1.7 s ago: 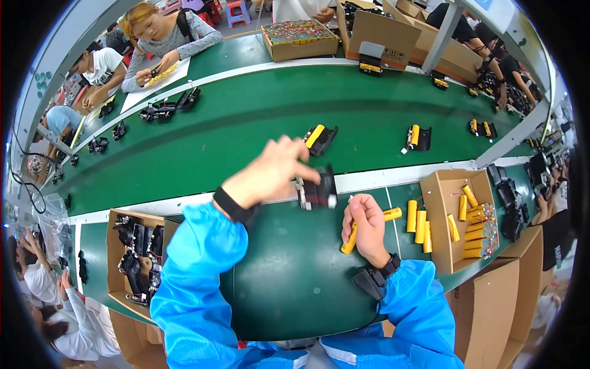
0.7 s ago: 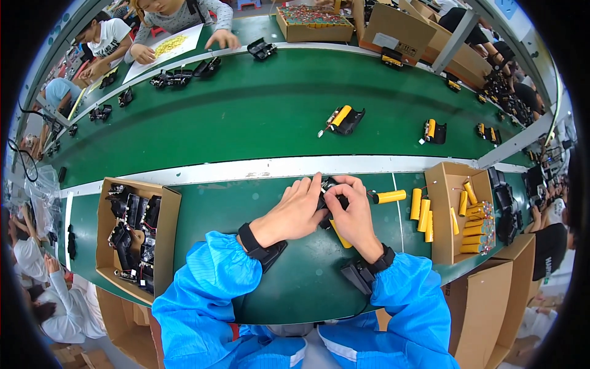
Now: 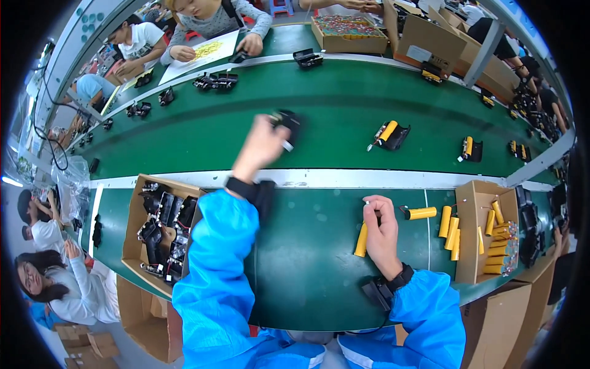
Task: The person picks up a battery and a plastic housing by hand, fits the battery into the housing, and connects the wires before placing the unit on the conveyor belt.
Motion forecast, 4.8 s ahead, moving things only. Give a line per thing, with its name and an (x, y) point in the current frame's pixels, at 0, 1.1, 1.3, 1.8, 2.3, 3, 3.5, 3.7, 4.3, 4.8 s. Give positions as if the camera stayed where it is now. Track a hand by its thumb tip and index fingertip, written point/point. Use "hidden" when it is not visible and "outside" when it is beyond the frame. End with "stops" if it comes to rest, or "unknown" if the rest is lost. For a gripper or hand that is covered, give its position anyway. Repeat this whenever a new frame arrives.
black plastic housing: (286, 126) (184, 115) stops
black plastic housing: (240, 57) (240, 57) (270, 50) (297, 77) (329, 211) (316, 193) (306, 192) (305, 191) (285, 180) (278, 185)
yellow battery with wires: (362, 240) (349, 244) (348, 245) (345, 239) (354, 239) (329, 221) (327, 225) (327, 227) (315, 199) (327, 180)
left hand: (282, 129)/(274, 121) (262, 85)/(257, 70) (265, 82)/(261, 71) (281, 103)/(276, 102) (319, 199)/(321, 177) (319, 203)/(312, 179) (312, 202)/(305, 180) (312, 205)/(304, 185) (300, 186)/(286, 174) (296, 189)/(282, 173)
right hand: (366, 208)/(365, 209) (349, 211)/(352, 211) (349, 212)/(351, 212) (346, 207)/(346, 208) (357, 200)/(354, 204) (322, 189)/(324, 187) (316, 189)/(317, 186) (313, 190)/(314, 187) (314, 202)/(320, 196) (326, 190)/(325, 173)

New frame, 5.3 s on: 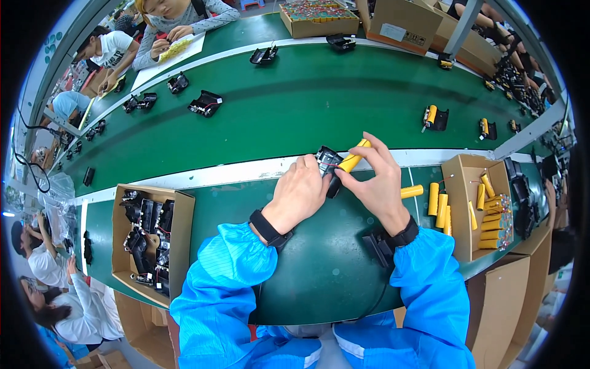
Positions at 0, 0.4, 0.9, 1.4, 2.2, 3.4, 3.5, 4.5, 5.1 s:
black plastic housing: (206, 103) (206, 103) (206, 103) (206, 103) (206, 103) (206, 103) (206, 103) (207, 68) (203, 57)
black plastic housing: (328, 169) (324, 167) (313, 172) (303, 172) (295, 183) (316, 107) stops
black plastic housing: (264, 56) (264, 56) (264, 56) (264, 56) (264, 56) (284, 75) (285, 88) (260, 199) (260, 199)
yellow battery with wires: (354, 156) (329, 167) (317, 172) (304, 171) (291, 170) (312, 104) stops
yellow battery with wires: (410, 192) (410, 192) (410, 192) (410, 192) hidden (369, 200) (369, 200) (368, 214) (366, 234)
left hand: (326, 177)/(309, 163) (316, 186)/(305, 165) (302, 195)/(305, 181) (289, 196)/(292, 177) (293, 181)/(282, 173) (290, 99)/(289, 91) (289, 116)/(288, 108) (208, 78)/(211, 68) (204, 58)/(205, 61)
right hand: (343, 171)/(352, 148) (317, 181)/(321, 163) (308, 184)/(314, 160) (295, 189)/(306, 163) (350, 192)/(360, 162) (349, 194)/(347, 190) (350, 193)/(347, 189) (348, 191)/(343, 190) (341, 208)/(339, 203)

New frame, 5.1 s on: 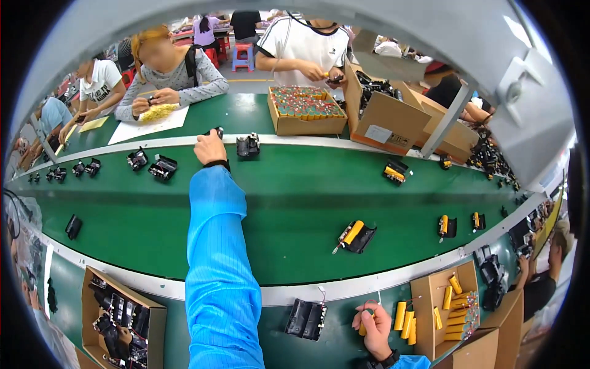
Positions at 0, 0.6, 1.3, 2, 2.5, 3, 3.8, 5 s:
black plastic housing: (306, 319) (306, 319) (306, 319) (290, 310) (294, 301) (290, 300) (282, 299) (244, 283)
yellow battery with wires: (364, 325) (355, 325) (339, 330) (315, 335) (304, 333) (297, 336) (283, 341) (232, 297)
left hand: (214, 134)/(213, 137) (231, 158)/(220, 141) (302, 299)/(307, 287) (282, 306)/(291, 285) (294, 302)/(284, 287) (289, 302)/(278, 288) (283, 306)/(272, 295) (257, 290)/(241, 280)
right hand: (363, 313)/(359, 309) (354, 307)/(348, 303) (304, 300)/(296, 298) (331, 281)/(326, 289) (305, 288)/(308, 286) (298, 291)/(299, 290) (288, 292)/(286, 292) (257, 295)/(259, 280)

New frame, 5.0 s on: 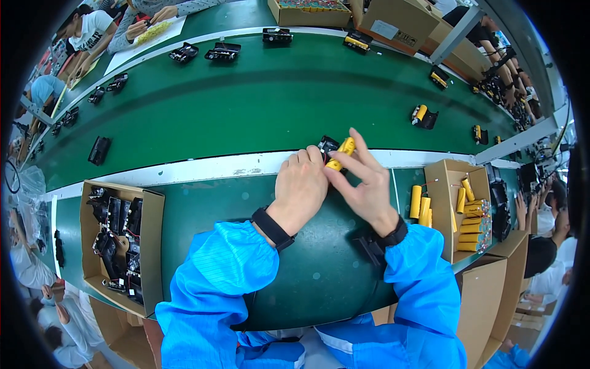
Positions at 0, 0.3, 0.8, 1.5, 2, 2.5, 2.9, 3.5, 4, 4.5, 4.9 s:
black plastic housing: (329, 152) (326, 159) (313, 158) (293, 158) (318, 102) (343, 95) stops
black plastic housing: (222, 53) (222, 53) (222, 53) (222, 53) (222, 53) (233, 43) (286, 106) (281, 187) (277, 182) (263, 183) (253, 188)
yellow battery with wires: (341, 154) (333, 158) (314, 148) (286, 144) (313, 88) (337, 88) stops
yellow battery with wires: (416, 201) (416, 201) (416, 201) (416, 201) (355, 191) (335, 216) (352, 209) (345, 214) (332, 216) (320, 219) (311, 219)
left hand: (324, 170)/(309, 160) (313, 183)/(305, 160) (313, 167)/(298, 172) (292, 170)/(274, 161) (312, 123)/(293, 117) (232, 59)/(232, 54) (260, 133)/(277, 125) (283, 174)/(274, 140) (285, 188)/(273, 160) (273, 199)/(280, 191) (270, 193)/(273, 174)
right hand: (332, 171)/(336, 154) (319, 174)/(322, 157) (306, 182)/(315, 149) (337, 182)/(354, 152) (354, 194)/(365, 172) (328, 205)/(339, 177) (349, 187)/(354, 165) (342, 180)/(331, 183) (312, 178)/(313, 177) (314, 171)/(309, 176) (303, 174)/(296, 178)

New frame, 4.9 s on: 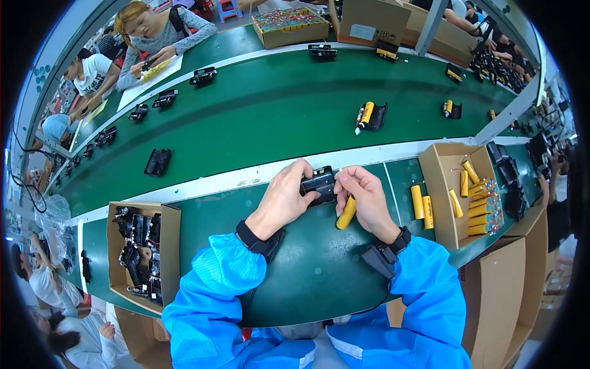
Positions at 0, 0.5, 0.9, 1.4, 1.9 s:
black plastic housing: (318, 186) (314, 185) (306, 188) (304, 189) (293, 190)
yellow battery with wires: (347, 212) (337, 219) (330, 218) (331, 217) (334, 202)
left hand: (316, 193)/(317, 177) (311, 192)/(301, 169) (309, 194)/(300, 171) (311, 197)/(301, 184) (308, 195)/(295, 182)
right hand: (343, 175)/(337, 178) (319, 180)/(316, 181) (312, 182)/(308, 183) (310, 179)/(311, 180) (337, 217)/(336, 191)

